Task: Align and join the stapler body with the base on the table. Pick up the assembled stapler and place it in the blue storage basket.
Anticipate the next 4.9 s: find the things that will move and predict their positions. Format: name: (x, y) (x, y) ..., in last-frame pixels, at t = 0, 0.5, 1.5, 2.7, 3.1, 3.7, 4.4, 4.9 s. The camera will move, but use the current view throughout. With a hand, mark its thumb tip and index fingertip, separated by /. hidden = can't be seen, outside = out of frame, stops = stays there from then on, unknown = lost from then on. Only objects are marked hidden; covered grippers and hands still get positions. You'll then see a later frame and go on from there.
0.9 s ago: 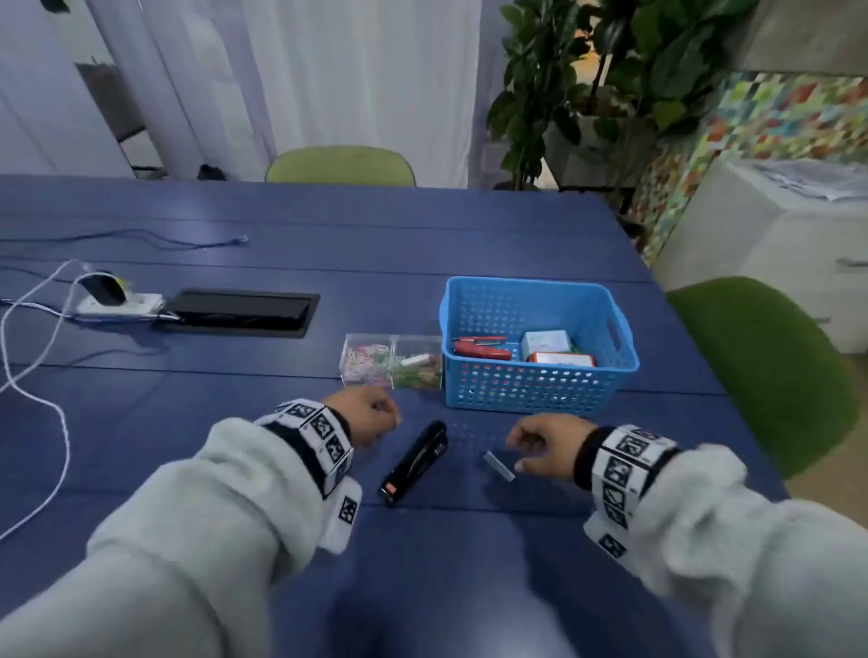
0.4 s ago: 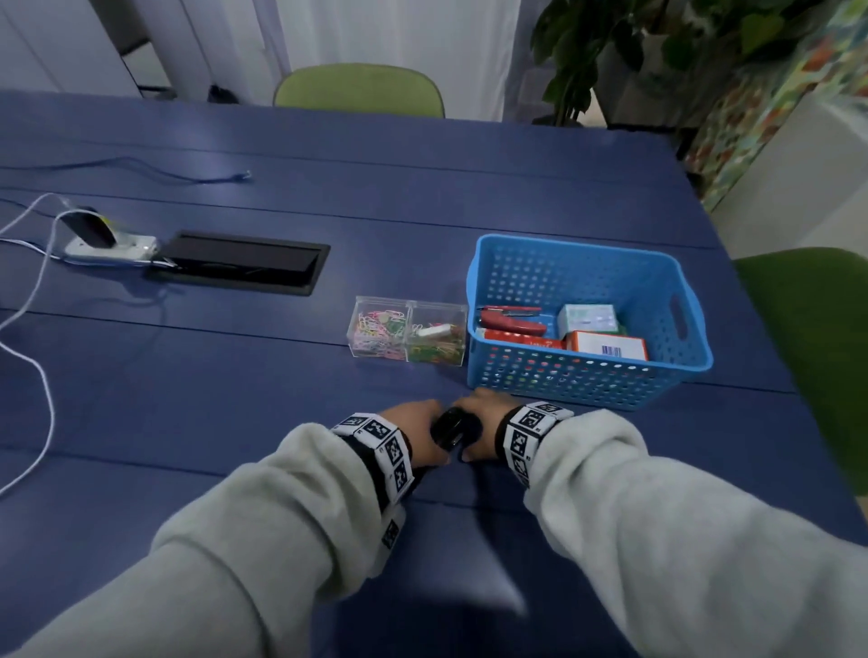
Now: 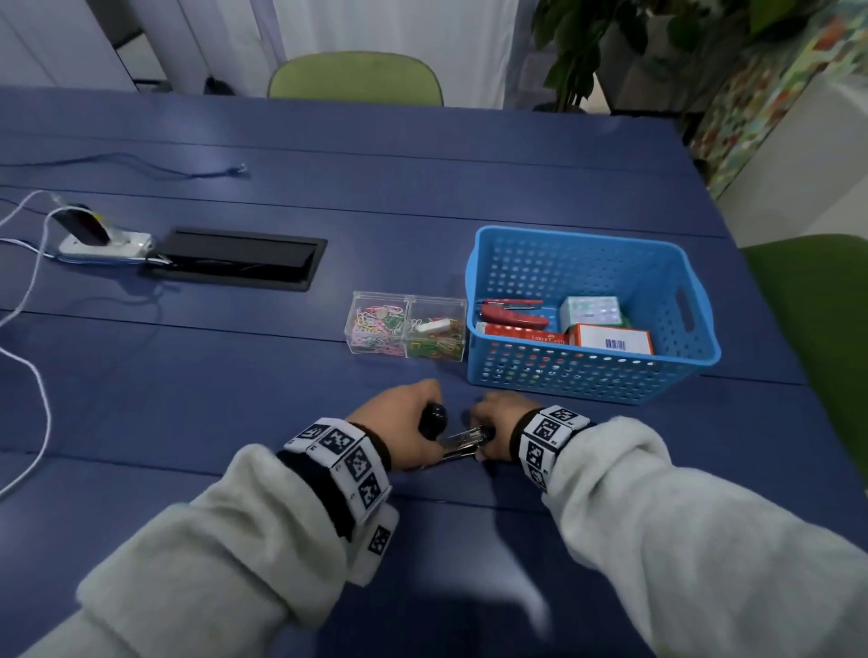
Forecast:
black stapler: (450, 434) (411, 447) (451, 448) (442, 449) (442, 448) (430, 437) (465, 417) (487, 388)
silver strip of staples: hidden hidden (523, 455) (471, 443) (464, 444) hidden hidden hidden
left hand: (438, 448)/(436, 419) (347, 461)/(346, 447) (400, 458)/(447, 431) (401, 455)/(448, 431) (402, 455)/(447, 430) (365, 449)/(363, 427) (469, 442)/(476, 399) (469, 420)/(473, 373)
right hand: (475, 457)/(472, 429) (477, 461)/(480, 433) (536, 468)/(543, 462) (481, 452)/(483, 453) (473, 455)/(479, 449) (491, 443)/(492, 438) (462, 408)/(483, 413) (535, 368)/(526, 368)

